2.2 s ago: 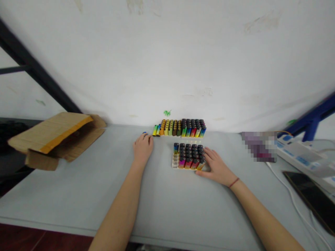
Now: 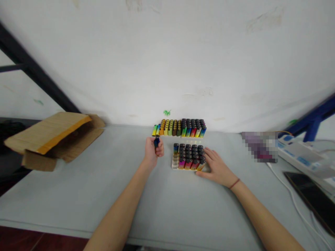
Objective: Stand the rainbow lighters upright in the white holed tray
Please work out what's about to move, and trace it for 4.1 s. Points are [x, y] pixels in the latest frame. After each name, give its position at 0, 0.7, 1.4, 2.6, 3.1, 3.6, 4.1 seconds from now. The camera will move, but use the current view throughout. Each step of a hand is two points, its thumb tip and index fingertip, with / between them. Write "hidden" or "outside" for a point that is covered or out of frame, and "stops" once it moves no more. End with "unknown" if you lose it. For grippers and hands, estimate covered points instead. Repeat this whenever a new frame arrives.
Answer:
blue gradient lighter: [157, 142] [155, 142] [158, 133] [175, 150] stops
green-yellow gradient lighter: [154, 130] [154, 130] [154, 130] [154, 130] [154, 130] [154, 130] [150, 138]
left hand: [156, 135]/[157, 145] [154, 135]/[157, 145] [163, 135]/[161, 134] [174, 153]/[175, 149] [174, 153]/[175, 149] [157, 140]/[154, 133] [151, 138]/[148, 135]

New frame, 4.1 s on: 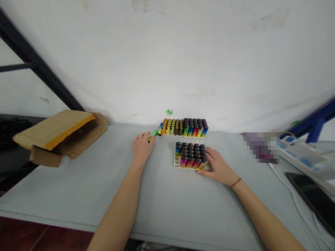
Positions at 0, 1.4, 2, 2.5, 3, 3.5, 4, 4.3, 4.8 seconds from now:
green-yellow gradient lighter: [153, 136] [168, 144] [162, 143] [161, 143] [162, 142] [159, 142] [173, 142] [176, 149] [177, 153]
left hand: [153, 136]/[150, 134] [167, 136]/[169, 145] [161, 137]/[163, 145] [160, 138]/[161, 145] [159, 138]/[163, 145] [156, 136]/[160, 143] [176, 142]/[178, 140] [179, 148]/[180, 144] [179, 156]/[181, 151]

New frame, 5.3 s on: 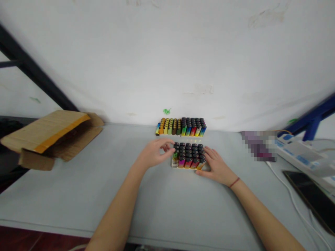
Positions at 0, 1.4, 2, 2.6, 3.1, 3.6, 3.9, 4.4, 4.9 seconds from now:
blue-yellow gradient lighter: [158, 128] [150, 139] [155, 136] [165, 143] [167, 146] [160, 143] [161, 144] [159, 142] [164, 143]
left hand: [172, 149]/[174, 145] [150, 140]/[146, 140] [158, 138]/[158, 136] [165, 133]/[169, 143] [167, 137]/[169, 148] [159, 135]/[162, 146] [160, 137]/[163, 146] [157, 133]/[162, 144] [167, 140]/[170, 139]

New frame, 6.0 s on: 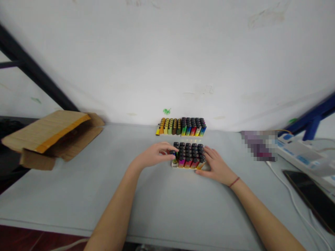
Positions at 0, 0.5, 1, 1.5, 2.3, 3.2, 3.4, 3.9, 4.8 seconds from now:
yellow lighter: [158, 130] [158, 130] [158, 130] [155, 138] [154, 134] [161, 144] [161, 144] [161, 144] [166, 140]
left hand: [175, 157]/[179, 153] [176, 158]/[174, 154] [155, 140]/[155, 134] [152, 141]/[152, 140] [159, 139]/[158, 137] [160, 135]/[163, 149] [160, 137]/[162, 149] [158, 135]/[161, 148] [168, 136]/[167, 137]

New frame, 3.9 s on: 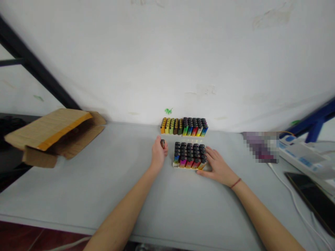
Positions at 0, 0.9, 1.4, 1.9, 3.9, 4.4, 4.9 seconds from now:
white holed tray of rainbow lighters: [189, 156] [189, 156] [192, 154] [191, 154] [218, 129] stops
yellow lighter: [163, 144] [168, 140] [176, 155] [178, 157] [208, 131] stops
left hand: [159, 135]/[163, 148] [170, 136]/[169, 137] [174, 154]/[173, 150] [178, 158]/[177, 154] [169, 146]/[169, 149] [186, 158]/[186, 149] [185, 157]/[185, 148]

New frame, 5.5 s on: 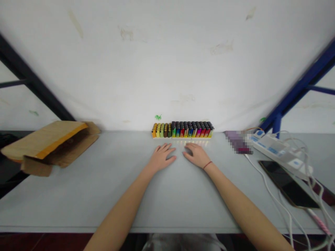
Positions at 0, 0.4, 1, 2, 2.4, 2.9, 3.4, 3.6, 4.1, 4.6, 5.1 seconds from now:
white holed tray of rainbow lighters: [203, 130] [203, 130] [203, 130] [209, 138] [192, 157] [181, 155] [179, 155] [176, 154] stops
yellow lighter: [195, 132] [195, 132] [195, 132] [198, 137] [181, 162] [170, 157] [164, 154] [167, 153] [164, 150] [149, 153] [149, 153]
right hand: [186, 152]/[186, 147] [210, 143]/[214, 139] [208, 141]/[213, 135] [208, 148]/[214, 139] [196, 170]/[199, 151] [183, 167]/[186, 149] [181, 158]/[183, 137] [172, 164]/[172, 146] [173, 153]/[175, 152] [153, 145]/[155, 146] [147, 137]/[147, 137]

